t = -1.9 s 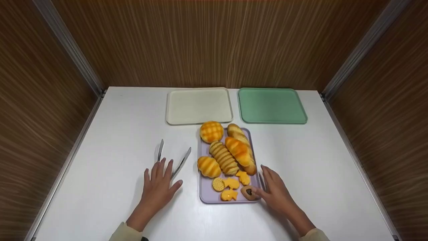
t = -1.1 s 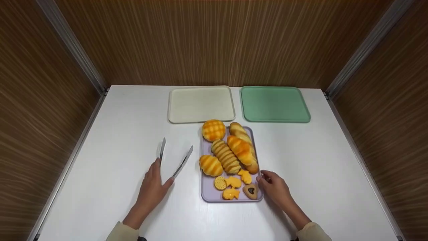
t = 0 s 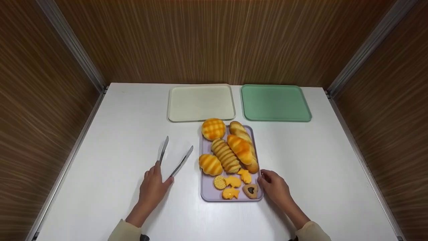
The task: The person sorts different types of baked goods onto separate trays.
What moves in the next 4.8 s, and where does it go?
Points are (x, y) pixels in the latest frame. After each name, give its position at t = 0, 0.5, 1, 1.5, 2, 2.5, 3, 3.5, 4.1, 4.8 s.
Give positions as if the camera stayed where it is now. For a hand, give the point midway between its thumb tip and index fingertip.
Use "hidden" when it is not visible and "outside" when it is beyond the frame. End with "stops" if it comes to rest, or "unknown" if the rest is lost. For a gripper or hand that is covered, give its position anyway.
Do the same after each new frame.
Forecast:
metal tongs: (172, 161) (170, 160) (170, 160) (179, 165) (184, 170) (187, 171) (189, 169) (189, 169) (185, 164) (173, 144)
small striped croissant roll: (211, 164) (211, 164) (211, 164) (211, 164) (211, 164) (211, 164) (211, 164) (210, 164) (207, 158) (192, 133)
left hand: (169, 167) (166, 166) (167, 166) (177, 170) (182, 173) (184, 174) (185, 171) (185, 170) (181, 167) (169, 150)

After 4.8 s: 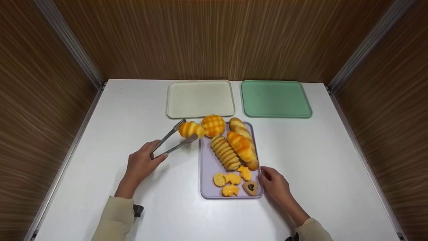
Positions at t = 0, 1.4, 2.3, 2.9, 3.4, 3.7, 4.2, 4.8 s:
metal tongs: (172, 141) (166, 116) (165, 116) (185, 133) (204, 145) (213, 150) (216, 148) (219, 145)
small striped croissant roll: (191, 130) (180, 107) stops
left hand: (168, 147) (164, 122) (165, 122) (183, 137) (202, 147) (210, 150) (215, 147) (216, 144)

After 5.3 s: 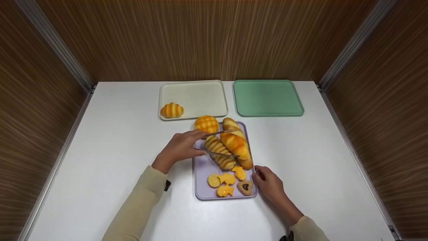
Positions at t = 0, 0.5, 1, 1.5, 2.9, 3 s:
metal tongs: (215, 143) (218, 143) (221, 140) (218, 142) (210, 135) (208, 133)
long orange croissant: (235, 145) (237, 144) (237, 139) (234, 140) (227, 128) (224, 126)
left hand: (211, 142) (213, 142) (214, 140) (212, 140) (205, 136) (204, 134)

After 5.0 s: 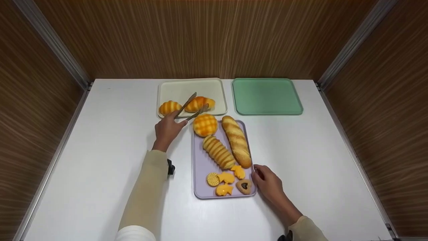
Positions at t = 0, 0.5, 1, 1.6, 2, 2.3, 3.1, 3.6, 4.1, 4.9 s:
metal tongs: (189, 111) (188, 111) (188, 112) (197, 137) (192, 149) (189, 151) (186, 157) (182, 157) (186, 155) (182, 159)
left hand: (188, 115) (187, 114) (186, 117) (191, 141) (188, 151) (186, 152) (182, 159) (178, 158) (182, 155) (179, 160)

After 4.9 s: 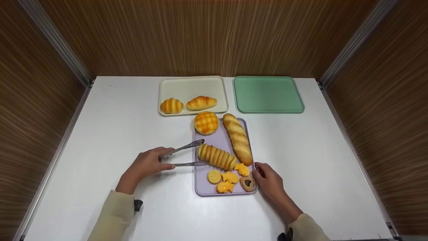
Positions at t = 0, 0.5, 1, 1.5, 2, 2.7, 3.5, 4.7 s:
metal tongs: (183, 157) (189, 158) (189, 157) (189, 157) (189, 156) (190, 157) (184, 148) (167, 111)
ridged spiral bread loaf: (217, 157) (218, 157) (219, 156) (219, 156) (219, 157) (219, 158) (213, 141) (189, 100)
left hand: (180, 157) (184, 159) (184, 160) (184, 159) (185, 157) (185, 158) (179, 150) (164, 116)

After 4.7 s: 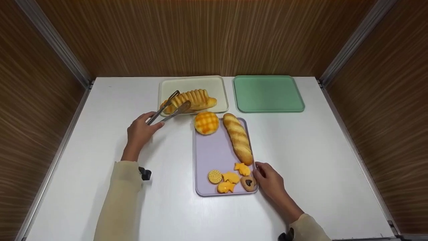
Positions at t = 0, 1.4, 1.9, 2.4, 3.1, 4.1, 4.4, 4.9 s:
metal tongs: (167, 111) (165, 96) (162, 95) (159, 97) (157, 98) (157, 98) (156, 99) (158, 104)
ridged spiral bread loaf: (189, 100) (182, 90) stops
left hand: (164, 117) (161, 101) (159, 100) (157, 102) (155, 103) (155, 103) (154, 104) (155, 108)

